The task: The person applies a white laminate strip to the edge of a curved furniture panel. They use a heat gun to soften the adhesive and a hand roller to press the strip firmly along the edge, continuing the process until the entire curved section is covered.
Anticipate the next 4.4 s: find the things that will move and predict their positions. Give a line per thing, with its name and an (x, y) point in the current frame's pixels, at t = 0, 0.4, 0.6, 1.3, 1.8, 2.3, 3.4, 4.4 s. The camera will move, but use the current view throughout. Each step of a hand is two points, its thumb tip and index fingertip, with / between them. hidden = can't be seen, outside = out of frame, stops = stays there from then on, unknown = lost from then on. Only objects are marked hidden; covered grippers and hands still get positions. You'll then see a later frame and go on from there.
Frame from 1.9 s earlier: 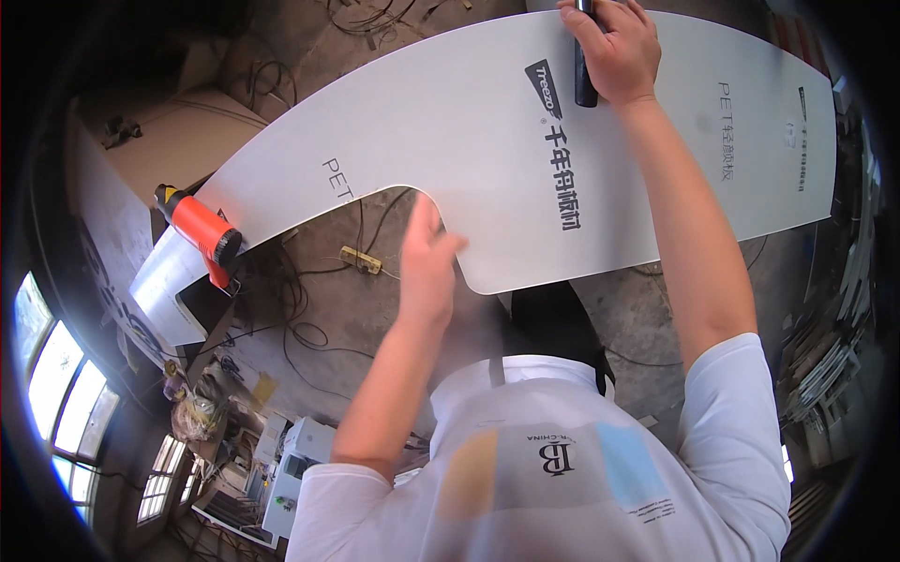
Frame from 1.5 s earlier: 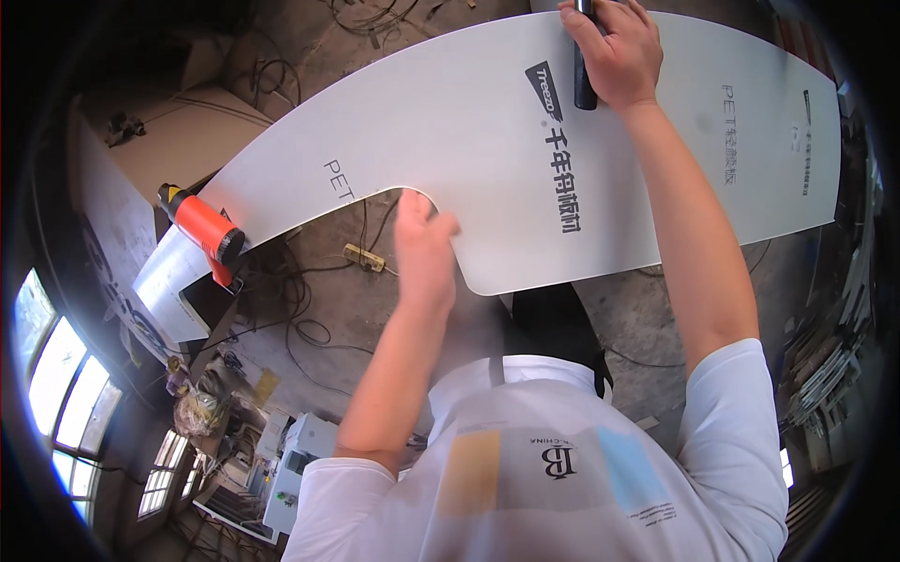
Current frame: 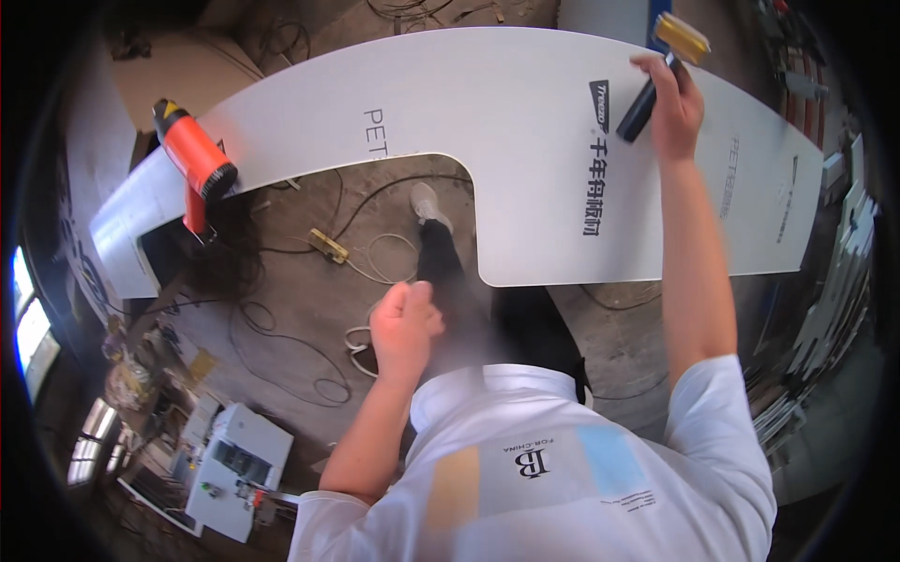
hand roller with black handle: (661, 77) (439, 255) (460, 245) (475, 247) (460, 201) (450, 202) (452, 200) (464, 249)
left hand: (429, 291)/(435, 298) (457, 279)/(448, 255) (456, 245)/(458, 267) (475, 237)/(473, 265) (458, 199)/(465, 238) (448, 201)/(457, 236) (458, 197)/(459, 234) (468, 247)/(442, 264)
right hand: (655, 64)/(642, 60) (488, 220)/(488, 194) (523, 23)/(539, 19) (526, 9)/(555, 31) (525, 19)/(553, 44) stops

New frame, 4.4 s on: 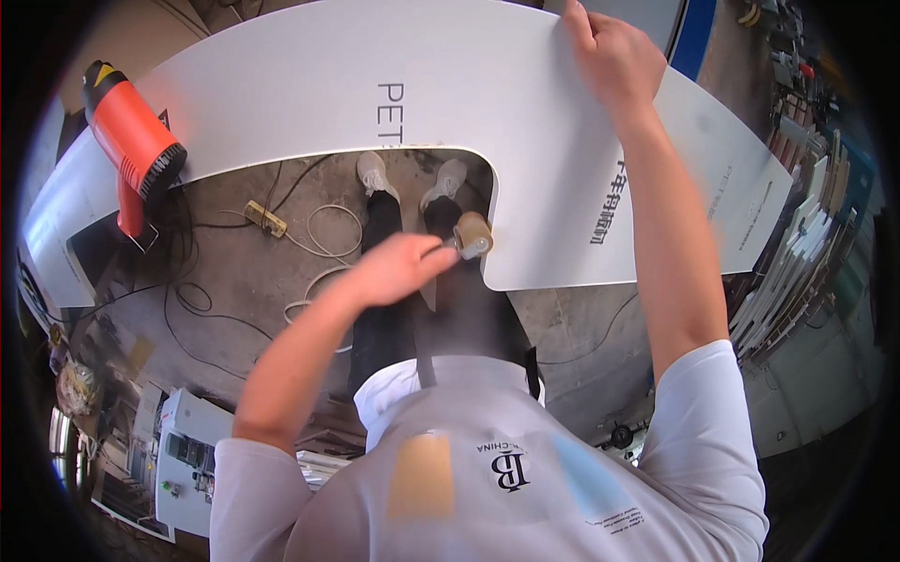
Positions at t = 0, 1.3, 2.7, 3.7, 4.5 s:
orange heat gun: (132, 135) (132, 135) (186, 72) (110, 414) (45, 287)
hand roller with black handle: (453, 244) (457, 204) (494, 320) (78, 199) (45, 223)
left hand: (458, 243)/(427, 260) (462, 208)/(448, 240) (195, 138)/(173, 130) (141, 427)/(131, 429) (64, 306)/(56, 301)
right hand: (583, 2)/(590, 31) outside/(591, 30) (495, 284)/(490, 289) (106, 191)/(120, 180) (65, 210)/(73, 202)

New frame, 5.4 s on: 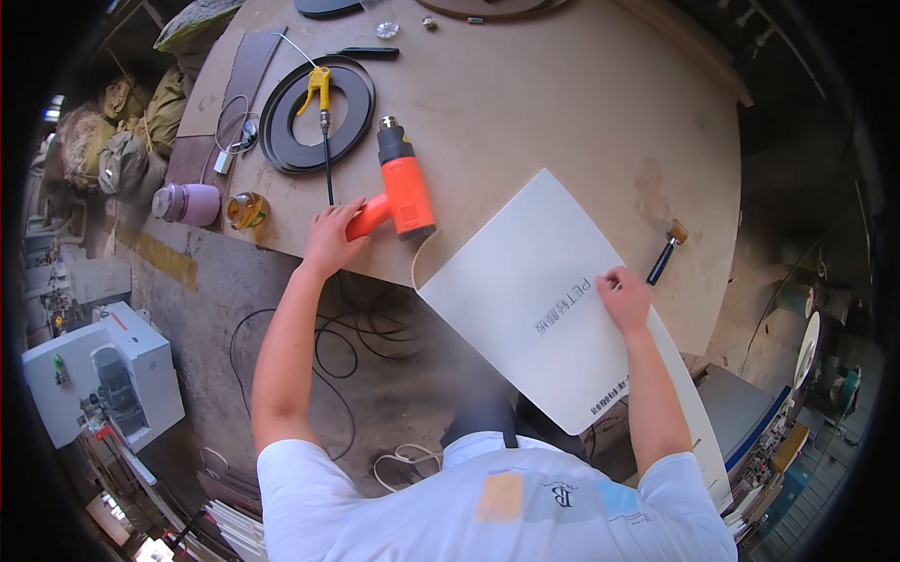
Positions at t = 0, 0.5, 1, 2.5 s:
curved white furniture panel: (605, 337) (605, 337) (605, 337) (623, 358)
black utility knife: (368, 53) (368, 53) (420, 40) (458, 338)
left hand: (365, 236)/(362, 197) (372, 64)/(377, 55) (418, 40)/(412, 29) (474, 356)/(469, 352)
right hand: (604, 279)/(613, 280) (568, 267)/(580, 289) (562, 265)/(579, 291) (576, 395)/(572, 389)

